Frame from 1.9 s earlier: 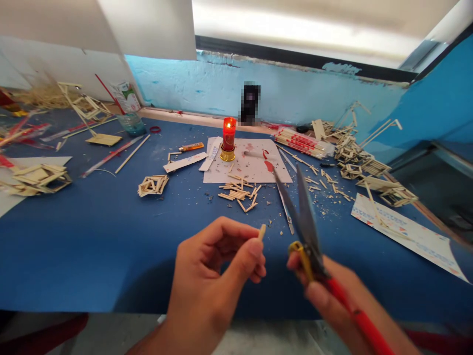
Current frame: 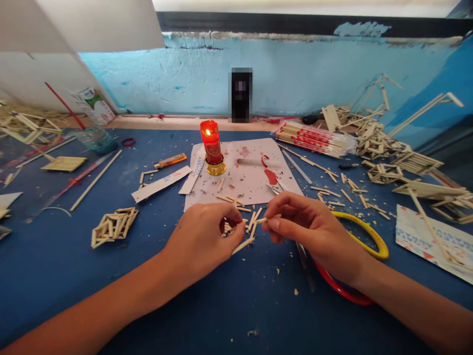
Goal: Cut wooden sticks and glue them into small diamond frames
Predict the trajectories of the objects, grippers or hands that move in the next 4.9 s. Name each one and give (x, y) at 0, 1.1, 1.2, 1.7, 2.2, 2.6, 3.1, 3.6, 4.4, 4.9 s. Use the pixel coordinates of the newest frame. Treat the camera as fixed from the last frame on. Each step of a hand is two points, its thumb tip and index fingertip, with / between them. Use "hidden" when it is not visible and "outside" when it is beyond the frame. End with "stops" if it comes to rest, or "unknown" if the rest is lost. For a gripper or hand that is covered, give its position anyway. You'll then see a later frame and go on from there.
short wooden stick: (262, 220) (264, 230) (263, 230) (262, 234) (261, 216) (259, 210) (262, 214) (265, 219) (265, 220) (269, 217)
small partly built stick frame: (242, 243) (263, 248) (263, 247) (261, 254) (250, 234) (247, 234) (251, 238) (255, 243) (253, 244) (254, 239)
left hand: (243, 224)/(241, 231) (266, 242)/(264, 236) (267, 247)/(263, 236) (269, 238)/(263, 237) (250, 217)/(244, 223) (248, 212)/(241, 223) (252, 216)/(246, 225) (264, 235)/(253, 219) (263, 242)/(253, 224) (265, 247)/(254, 221)
right hand: (264, 221)/(269, 222) (265, 233)/(267, 236) (265, 232)/(266, 236) (268, 237)/(265, 243) (270, 222)/(272, 210) (266, 226)/(270, 214) (268, 222)/(270, 214) (271, 218)/(274, 222) (272, 221)/(275, 225) (277, 218)/(279, 221)

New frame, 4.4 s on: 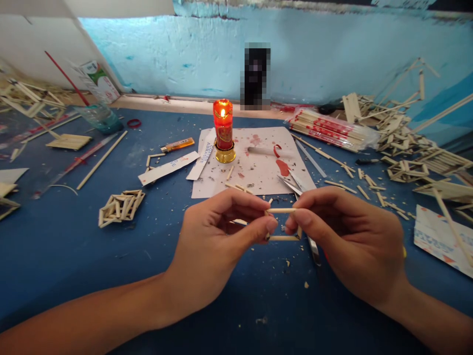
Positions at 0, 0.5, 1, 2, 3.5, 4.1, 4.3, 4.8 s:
short wooden stick: (282, 210) (286, 207) (293, 192) (282, 227) stops
small partly built stick frame: (271, 234) (273, 229) (267, 230) (232, 184) (235, 188) (236, 189) (237, 188) (238, 193)
short glue stick with burnt tip: (261, 151) (261, 151) (261, 151) (268, 123) (225, 95) (226, 96) (227, 89) (319, 141)
left hand: (279, 232)/(272, 213) (282, 238)/(274, 209) (267, 213)/(263, 194) (238, 182)/(240, 181) (241, 187)/(241, 186) (242, 189)/(242, 189) (242, 189)/(243, 189) (245, 192)/(241, 185)
right hand: (291, 211)/(293, 216) (295, 208)/(297, 211) (306, 196)/(307, 202) (268, 134)/(266, 133) (234, 84)/(230, 97) (236, 83)/(229, 98) (237, 75)/(230, 90) (304, 152)/(310, 152)

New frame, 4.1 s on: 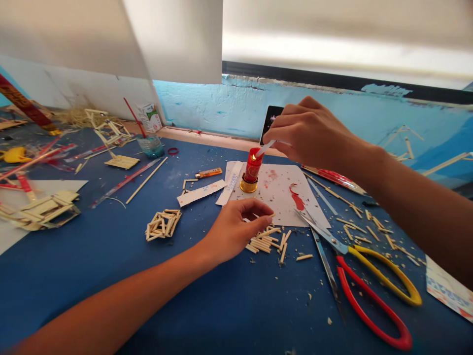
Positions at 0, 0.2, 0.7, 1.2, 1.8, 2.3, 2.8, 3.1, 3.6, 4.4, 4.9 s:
small partly built stick frame: (269, 217) (270, 217) (269, 220) (277, 239) (285, 283) (132, 186) (276, 217) (271, 223) (269, 228) (274, 236) (273, 234)
short glue stick with burnt tip: (266, 147) (268, 144) (331, 181) (333, 182) (332, 192) (332, 195) (275, 144) (270, 149) (270, 144) (266, 147) (267, 148)
long translucent glue stick: (323, 198) (323, 198) (323, 198) (323, 188) (273, 188) (141, 180) (113, 184) stops
left hand: (276, 218)/(274, 217) (276, 218)/(274, 218) (277, 221)/(271, 214) (289, 238)/(284, 218) (293, 292)/(304, 252) (155, 191)/(151, 172) (283, 224)/(282, 218) (277, 231)/(277, 222) (278, 233)/(274, 227) (279, 240)/(278, 234) (280, 237)/(276, 232)
right hand: (275, 140)/(266, 147) (277, 136)/(268, 142) (318, 188)/(323, 188) (321, 190)/(323, 191) (286, 213)/(292, 213) (306, 201)/(304, 212) (284, 143)/(276, 147) (278, 143)/(269, 150) (282, 137)/(273, 147) (271, 140)/(269, 150) (275, 138)/(271, 150)

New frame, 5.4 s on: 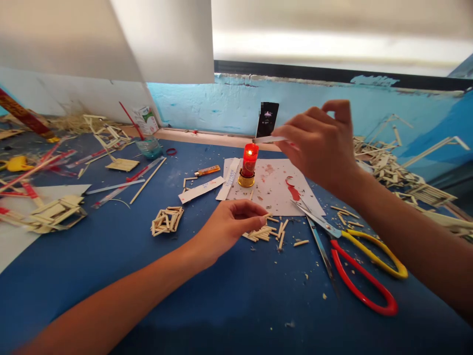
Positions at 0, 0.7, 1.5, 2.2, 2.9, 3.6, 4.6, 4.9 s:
small partly built stick frame: (266, 217) (263, 247) (267, 253) (270, 252) (272, 251) (272, 252) (246, 163) (245, 163)
short glue stick with burnt tip: (269, 140) (289, 210) (285, 213) (288, 211) (289, 212) (291, 211) (274, 145) (273, 145)
left hand: (273, 220)/(269, 218) (274, 226)/(259, 228) (274, 231)/(265, 232) (273, 230)/(265, 232) (274, 233)/(269, 232) (275, 230)/(270, 232) (242, 154)/(241, 159) (243, 154)/(242, 158)
right hand: (282, 137)/(276, 146) (296, 227)/(287, 226) (295, 233)/(286, 227) (295, 230)/(291, 226) (297, 228)/(295, 226) (295, 227)/(296, 226) (269, 146)/(267, 146) (268, 147)/(268, 147)

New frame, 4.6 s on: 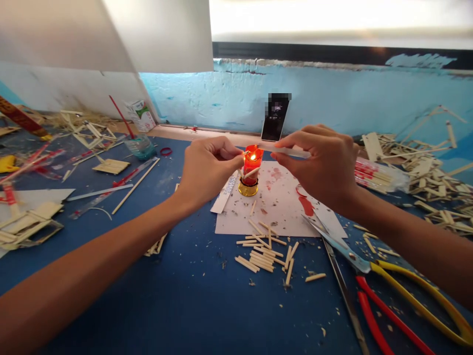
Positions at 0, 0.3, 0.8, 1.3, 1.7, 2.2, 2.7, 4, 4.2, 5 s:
short wooden stick: (316, 277) (316, 277) (316, 277) (316, 277) (316, 277) (312, 278) (304, 272) (325, 280) (321, 295) (321, 285)
small partly built stick frame: (246, 172) (245, 172) (247, 171) (249, 219) (262, 239) (267, 265) (281, 313) (303, 313) (302, 314) (310, 305)
short glue stick with burnt tip: (285, 151) (285, 152) (286, 152) (311, 187) (309, 190) (318, 195) stops
left hand: (242, 160)/(239, 167) (243, 160)/(242, 165) (246, 157)/(246, 162) (255, 215)/(248, 215) (276, 230)/(266, 228) (282, 248)/(265, 250) (299, 289)/(277, 282) (311, 312)/(296, 304) (307, 307)/(289, 305) (311, 293)/(301, 296)
right hand: (277, 149)/(275, 149) (276, 151)/(276, 150) (277, 149)/(275, 148) (310, 186)/(310, 187) (308, 189)/(306, 186) (320, 280)/(317, 285) (315, 276)/(313, 281) (320, 291)/(325, 283) (324, 304)/(322, 297) (323, 287)/(328, 288)

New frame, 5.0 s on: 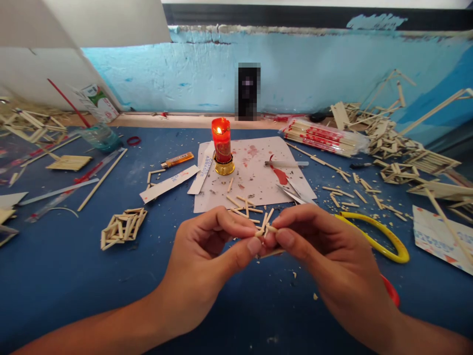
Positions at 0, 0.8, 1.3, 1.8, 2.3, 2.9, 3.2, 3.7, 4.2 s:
short wooden stick: (272, 230) (267, 232) (263, 233) (262, 235) (261, 235) (262, 239) (263, 240) (264, 241) (279, 242)
left hand: (266, 240)/(254, 242) (265, 239)/(255, 242) (272, 252)/(261, 230) (271, 250)/(267, 233) (271, 250)/(266, 234) (273, 254)/(269, 237) (274, 253)/(270, 239) (272, 258)/(266, 244) (265, 239)/(254, 233)
right hand: (274, 231)/(276, 230) (270, 238)/(271, 235) (267, 237)/(268, 236) (264, 237)/(267, 238) (263, 238)/(265, 240) (271, 241)/(269, 245) (273, 243)/(270, 247) (272, 245)/(268, 248) (289, 242)/(283, 224)

